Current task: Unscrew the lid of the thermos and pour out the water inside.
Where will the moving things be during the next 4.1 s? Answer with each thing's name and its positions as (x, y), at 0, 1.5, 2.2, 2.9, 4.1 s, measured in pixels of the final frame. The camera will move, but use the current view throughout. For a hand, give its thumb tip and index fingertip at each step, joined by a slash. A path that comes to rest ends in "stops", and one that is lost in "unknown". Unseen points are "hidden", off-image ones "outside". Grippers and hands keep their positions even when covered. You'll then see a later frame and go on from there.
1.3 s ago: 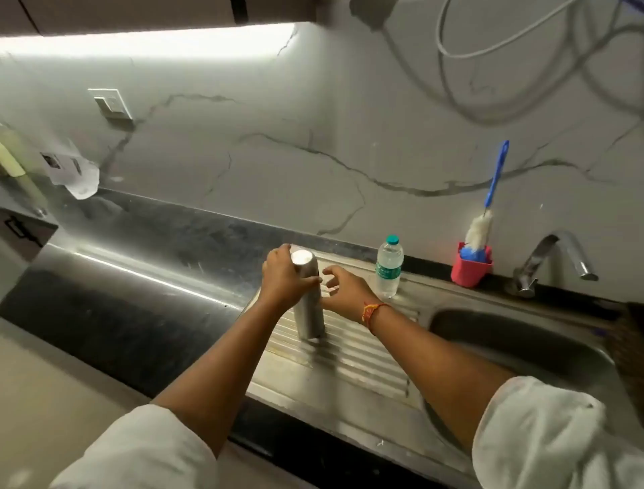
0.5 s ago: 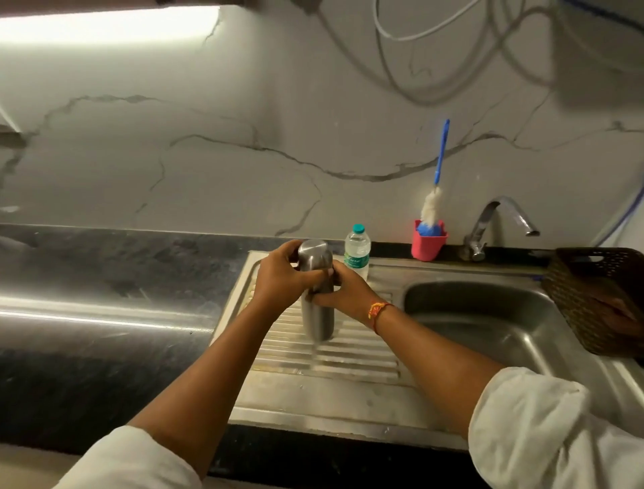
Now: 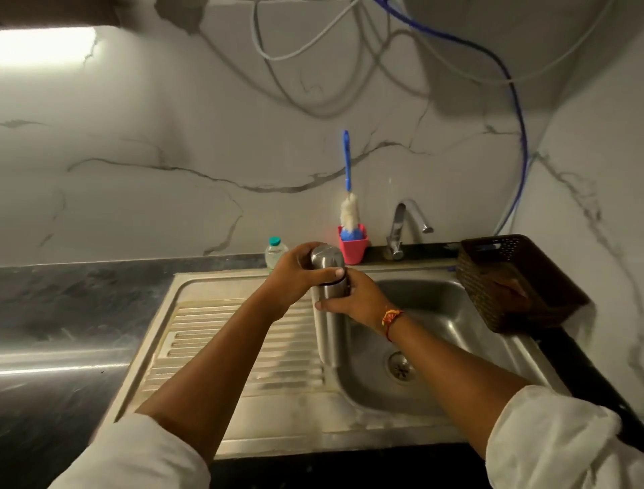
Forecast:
stainless steel thermos body: (332, 321) (345, 315) (300, 318) (272, 327) (273, 326)
steel cup-shaped thermos lid: (327, 261) (340, 251) (274, 258) (211, 306) (212, 350)
left hand: (344, 274)/(333, 251) (339, 271)/(316, 258) (285, 261)/(269, 256) (231, 301)/(209, 302) (244, 271)/(248, 266)
right hand: (318, 303)/(325, 276) (319, 294)/(329, 272) (268, 304)/(280, 276) (247, 319)/(260, 290) (251, 316)/(264, 286)

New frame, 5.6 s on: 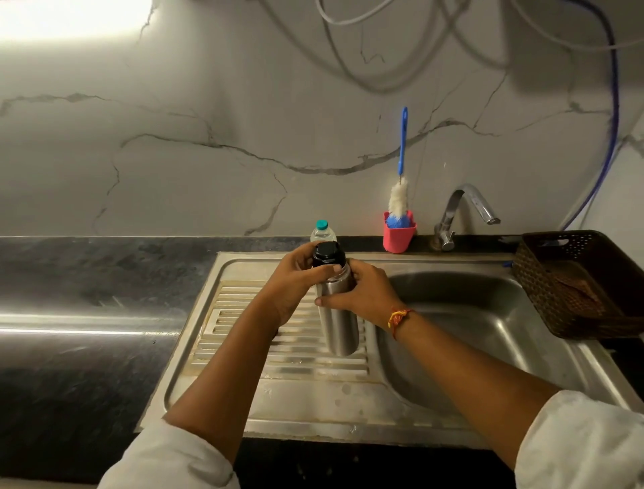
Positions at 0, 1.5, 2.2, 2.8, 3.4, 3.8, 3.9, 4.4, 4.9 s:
stainless steel thermos body: (338, 314) (346, 310) (351, 309) (353, 305) (354, 307) (356, 311) (356, 312) (372, 309) (455, 315)
black thermos stopper: (328, 255) (335, 249) (340, 248) (325, 244) (300, 246) (300, 318) (300, 326) (302, 332) (302, 332)
left hand: (339, 269)/(334, 245) (344, 262)/(328, 247) (347, 263)/(333, 240) (351, 246)/(325, 239) (303, 241)/(307, 243) (314, 335)/(299, 314) (312, 341)/(298, 320) (328, 335)/(305, 300) (408, 322)/(390, 286)
right hand: (317, 299)/(330, 269) (321, 291)/(335, 264) (325, 291)/(339, 264) (323, 293)/(337, 263) (329, 298)/(344, 265) (333, 303)/(347, 271) (333, 304)/(347, 272) (349, 304)/(363, 276) (429, 321)/(432, 281)

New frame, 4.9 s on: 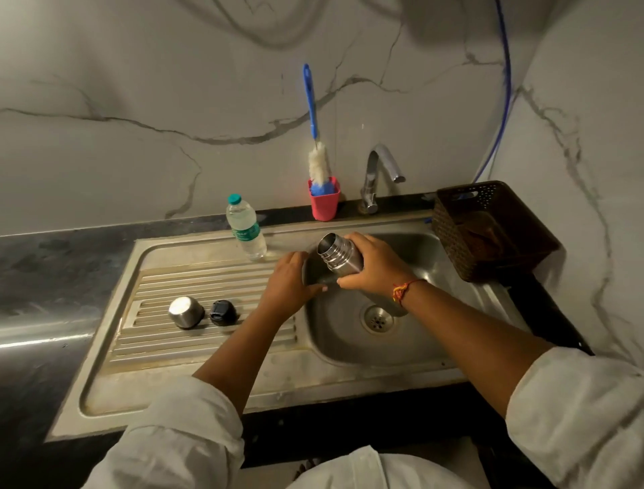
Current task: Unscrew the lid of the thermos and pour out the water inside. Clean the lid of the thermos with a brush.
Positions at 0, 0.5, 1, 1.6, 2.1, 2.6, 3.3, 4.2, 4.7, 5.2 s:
stainless steel thermos body: (362, 274) (419, 281) (418, 281) (423, 280) (425, 277) (424, 271) (418, 254) (381, 243) (331, 246) (283, 253)
left hand: (325, 287)/(307, 254) (350, 302)/(323, 261) (358, 317)/(325, 266) (354, 322)/(326, 268) (350, 323)/(323, 270) (349, 324)/(323, 272) (346, 324)/(321, 273) (342, 304)/(317, 262) (292, 221)/(302, 240) (283, 220)/(275, 218)
right hand: (338, 284)/(341, 244) (394, 296)/(389, 266) (396, 300)/(390, 270) (399, 301)/(391, 272) (398, 301)/(390, 270) (398, 299)/(387, 268) (402, 287)/(381, 265) (363, 279)/(348, 261) (341, 273)/(312, 272) (318, 263)/(296, 253)

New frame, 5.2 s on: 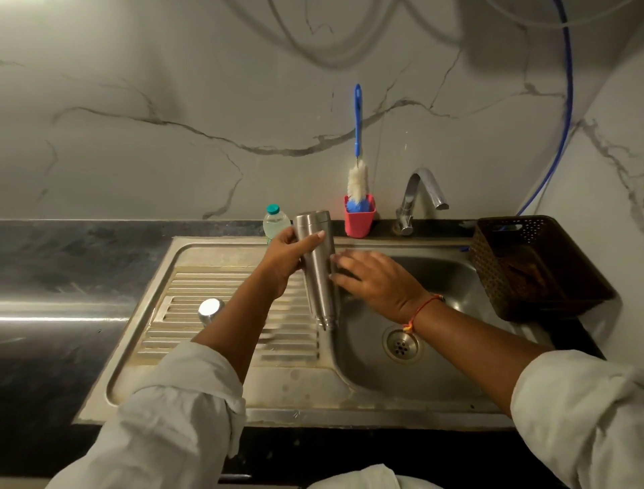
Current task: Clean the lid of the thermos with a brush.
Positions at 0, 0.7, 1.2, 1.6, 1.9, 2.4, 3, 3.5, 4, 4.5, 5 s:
stainless steel thermos body: (318, 268) (209, 251) stops
steel cup-shaped thermos lid: (211, 312) (211, 312) (211, 312) (211, 312) (211, 312) (213, 310) (306, 280) (382, 282) (375, 274) (337, 255) (334, 244)
left hand: (323, 237)/(314, 233) (219, 237)/(193, 218) (215, 244)/(189, 224) (221, 255)/(193, 235) (218, 293)/(192, 282) (228, 318)/(212, 308) (322, 286)/(297, 267) (393, 279)/(373, 282) (380, 265)/(377, 269) (337, 245)/(335, 255) (332, 235)/(334, 244)
right hand: (353, 284)/(332, 271) (262, 296)/(273, 280) (251, 301)/(262, 282) (245, 304)/(256, 286) (247, 307)/(259, 291) (260, 316)/(271, 300) (336, 291)/(342, 281) (405, 280)/(405, 276) (392, 256)/(392, 262) (358, 152)/(362, 152) (356, 120)/(361, 131)

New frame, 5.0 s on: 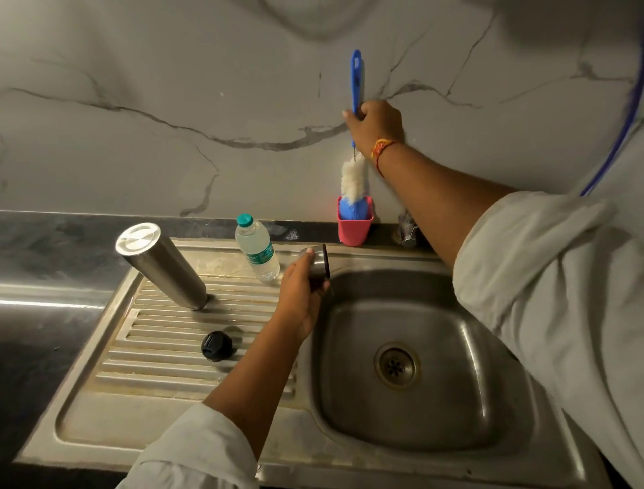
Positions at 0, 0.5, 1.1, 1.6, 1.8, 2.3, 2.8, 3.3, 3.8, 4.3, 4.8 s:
steel cup-shaped thermos lid: (316, 263) (319, 258) (315, 254) (317, 257) (316, 265) (278, 300) (186, 237) (188, 221) (190, 229) (209, 211) (210, 226)
blue and white bottle brush: (355, 142) (356, 146) (366, 116) (374, 131) (368, 175) (368, 273) (326, 298) (327, 288) (328, 276) (314, 299) (340, 267)
left hand: (313, 254)/(317, 261) (314, 246)/(318, 255) (310, 242)/(315, 248) (310, 243)/(317, 251) (309, 252)/(317, 260) (261, 286)/(275, 286) (166, 225)/(192, 227) (181, 200)/(204, 201) (187, 195)/(212, 206) (188, 182)/(231, 195) (190, 174)/(232, 195)
right hand: (346, 110)/(354, 124) (347, 125)/(356, 132) (362, 73)/(372, 98) (374, 102)/(366, 104) (384, 145)/(358, 165) (389, 321)/(375, 284) (383, 355)/(367, 312) (377, 318)/(355, 282) (406, 311)/(359, 267) (355, 329)/(335, 341) (392, 309)/(384, 294)

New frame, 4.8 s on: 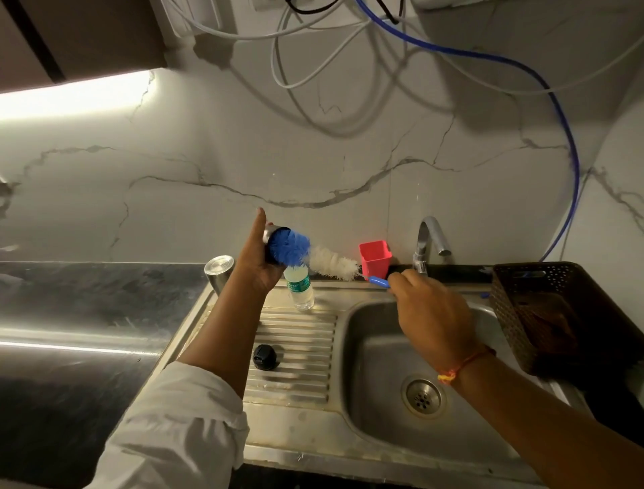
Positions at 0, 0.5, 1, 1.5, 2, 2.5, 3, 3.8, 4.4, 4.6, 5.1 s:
steel cup-shaped thermos lid: (276, 245) (280, 236) (284, 243) (281, 231) (287, 239) (290, 226) (291, 233) (295, 236) (299, 239) (292, 233) (302, 235)
blue and white bottle brush: (361, 274) (354, 281) (367, 268) (358, 282) (371, 264) (359, 277) (366, 277) (381, 242) (391, 237) (366, 292) (371, 299)
left hand: (267, 213)/(288, 228) (273, 215)/(289, 221) (277, 209)/(304, 231) (279, 211)/(295, 217) (285, 206)/(301, 227) (280, 205)/(298, 214) (281, 206)/(302, 218) (292, 220)/(304, 224) (289, 222)/(302, 227) (277, 211)/(294, 217) (284, 214)/(303, 222)
right hand: (399, 298)/(393, 288) (376, 296)/(370, 310) (401, 293)/(394, 277) (382, 296)/(375, 310) (405, 281)/(400, 281) (378, 297)/(375, 297) (386, 286)/(383, 296) (402, 247)/(397, 254) (409, 242)/(410, 254) (382, 300)/(389, 318) (383, 300)/(389, 315)

